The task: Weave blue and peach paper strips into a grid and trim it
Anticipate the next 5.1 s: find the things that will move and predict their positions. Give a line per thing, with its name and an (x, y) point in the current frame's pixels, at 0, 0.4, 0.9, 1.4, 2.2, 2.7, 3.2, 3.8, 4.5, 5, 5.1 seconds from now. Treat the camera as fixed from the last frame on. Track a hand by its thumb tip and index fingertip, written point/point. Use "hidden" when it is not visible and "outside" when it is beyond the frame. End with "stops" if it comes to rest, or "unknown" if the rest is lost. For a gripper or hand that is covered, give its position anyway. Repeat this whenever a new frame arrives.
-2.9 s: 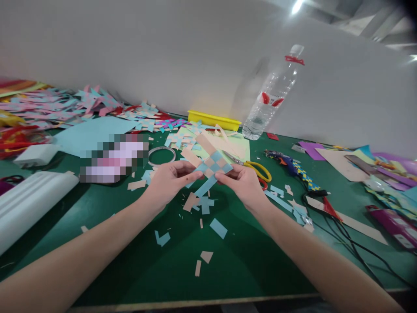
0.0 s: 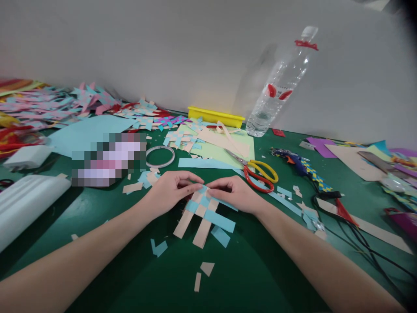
blue and peach woven paper grid: (202, 207) (203, 205) (204, 205) (204, 205) (204, 205) (204, 205) (204, 205) (204, 205) (203, 209) (206, 194) (206, 193)
small translucent square piece: hidden hidden hidden (185, 144) (184, 143) (182, 140) (190, 162) (204, 200) (202, 196) (207, 186) (208, 185)
left hand: (204, 185)/(203, 186) (205, 183)/(203, 185) (187, 154)/(186, 151) (182, 143)/(179, 134) (175, 133)/(175, 137) (186, 137)/(182, 141) (189, 148)/(189, 150) (199, 196)/(205, 182) (185, 194)/(200, 181) (191, 193)/(203, 190) (193, 195)/(203, 194)
right hand: (210, 193)/(201, 190) (211, 190)/(206, 186) (222, 176)/(216, 177) (219, 181)/(213, 182) (219, 181)/(213, 183) (220, 182)/(214, 184) (220, 182)/(214, 185) (216, 191)/(212, 186) (207, 205)/(202, 191) (213, 188)/(210, 182) (209, 194)/(211, 187)

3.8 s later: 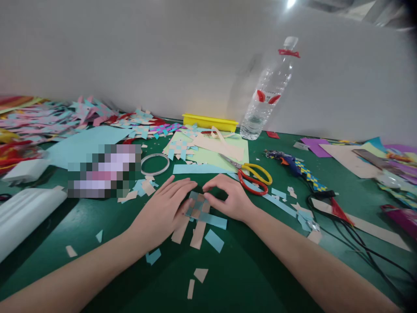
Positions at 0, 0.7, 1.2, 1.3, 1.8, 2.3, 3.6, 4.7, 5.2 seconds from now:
blue and peach woven paper grid: (197, 216) (196, 215) (198, 199) (198, 198) (198, 198) (198, 198) (198, 201) (197, 207) (197, 207)
small translucent square piece: (196, 205) (195, 202) (198, 191) (199, 191) (198, 194) (197, 195) (199, 195) (193, 197) (193, 197)
left hand: (190, 202)/(197, 188) (178, 201)/(192, 186) (183, 199)/(195, 196) (185, 201)/(196, 200) (181, 201)/(197, 198) (179, 202)/(195, 204) (185, 199)/(196, 197) (193, 206)/(193, 190) (193, 206)/(195, 190)
right hand: (206, 196)/(203, 191) (199, 210)/(194, 197) (204, 193)/(202, 187) (201, 199)/(202, 193) (202, 201)/(201, 200) (202, 204)/(206, 209) (212, 186)/(208, 192) (202, 204)/(200, 196) (202, 204)/(200, 195)

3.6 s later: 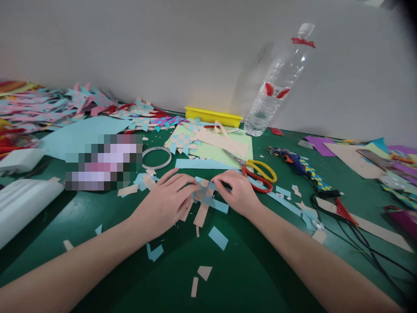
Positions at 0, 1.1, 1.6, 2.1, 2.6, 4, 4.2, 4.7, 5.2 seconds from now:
blue and peach woven paper grid: (203, 197) (201, 203) (201, 203) (201, 204) (200, 206) (192, 212) (191, 212) (192, 210) (194, 208)
small translucent square piece: (204, 191) (197, 193) (198, 193) (199, 194) (197, 196) (198, 198) (196, 198) stops
left hand: (189, 195)/(200, 193) (198, 202)/(197, 186) (197, 203)/(200, 185) (198, 202)/(201, 189) (195, 202)/(197, 192) (199, 205)/(206, 182) (198, 204)/(204, 179) (198, 201)/(201, 192) (198, 201)/(202, 194)
right hand: (217, 182)/(212, 188) (207, 200)/(204, 192) (207, 200)/(204, 192) (208, 200)/(203, 193) (216, 189)/(213, 190) (208, 197)/(205, 189) (206, 198)/(204, 190) (208, 193)/(206, 193) (210, 192)/(209, 191)

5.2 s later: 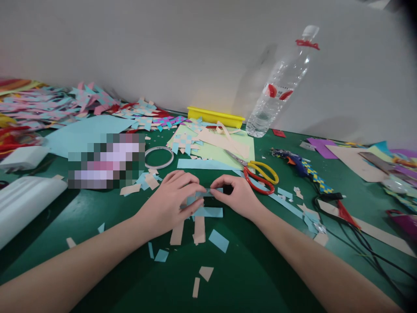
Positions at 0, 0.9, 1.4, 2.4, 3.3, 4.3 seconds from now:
blue and peach woven paper grid: (197, 208) (199, 209) (200, 199) (199, 197) (199, 196) (209, 203)
left hand: (201, 201)/(205, 194) (200, 214)/(203, 209) (199, 203)/(208, 188) (194, 194)/(199, 188) (195, 193)/(195, 181) (208, 222)/(216, 189)
right hand: (213, 192)/(211, 192) (215, 191)/(213, 191) (219, 190)/(217, 191) (217, 192)/(203, 189) (215, 193)/(206, 195) (225, 179)/(218, 179)

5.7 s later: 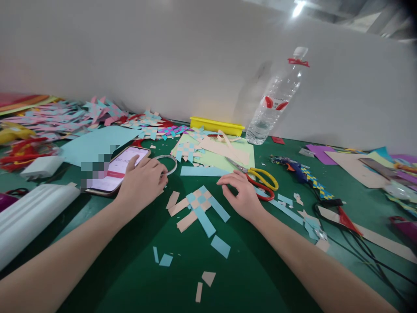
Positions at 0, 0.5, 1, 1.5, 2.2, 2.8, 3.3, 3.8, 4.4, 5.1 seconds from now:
thin white tape roll: (164, 165) (195, 175) (192, 179) (194, 180) (189, 180) (189, 179) (191, 180) (197, 182) stops
left hand: (164, 174)/(164, 177) (197, 190)/(199, 189) (196, 193)/(200, 186) (195, 193)/(202, 185) (196, 190)/(202, 181) (195, 191)/(201, 186) (197, 195)/(203, 187) (201, 201)/(207, 194) (201, 201)/(206, 204) (201, 204)/(203, 207)
right hand: (226, 186)/(219, 187) (213, 204)/(203, 188) (217, 198)/(209, 186) (209, 209)/(202, 194) (212, 212)/(200, 202) (213, 207)/(202, 197) (212, 204)/(203, 184) (209, 204)/(208, 202) (214, 205)/(213, 209) (213, 205)/(211, 211)

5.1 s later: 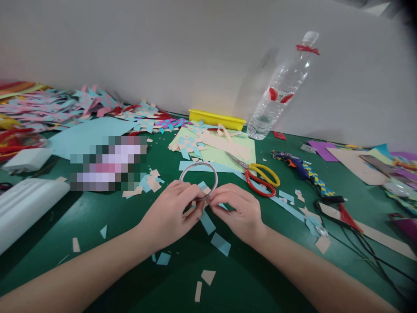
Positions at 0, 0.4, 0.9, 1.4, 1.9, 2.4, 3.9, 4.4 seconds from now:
thin white tape roll: (198, 180) (197, 180) (196, 181) (196, 184) (194, 180) (193, 179) (169, 160) (169, 160)
left hand: (201, 202)/(203, 204) (201, 200)/(204, 200) (202, 201)/(203, 202) (200, 202)/(203, 205) (201, 200)/(205, 196) (200, 201)/(204, 200) (201, 190)/(199, 194) (203, 198)/(205, 197)
right hand: (214, 203)/(211, 209) (215, 204)/(210, 210) (214, 202)/(210, 207) (212, 203)/(212, 210) (217, 201)/(211, 206) (212, 203)/(207, 205) (213, 188)/(213, 182) (212, 194)/(209, 192)

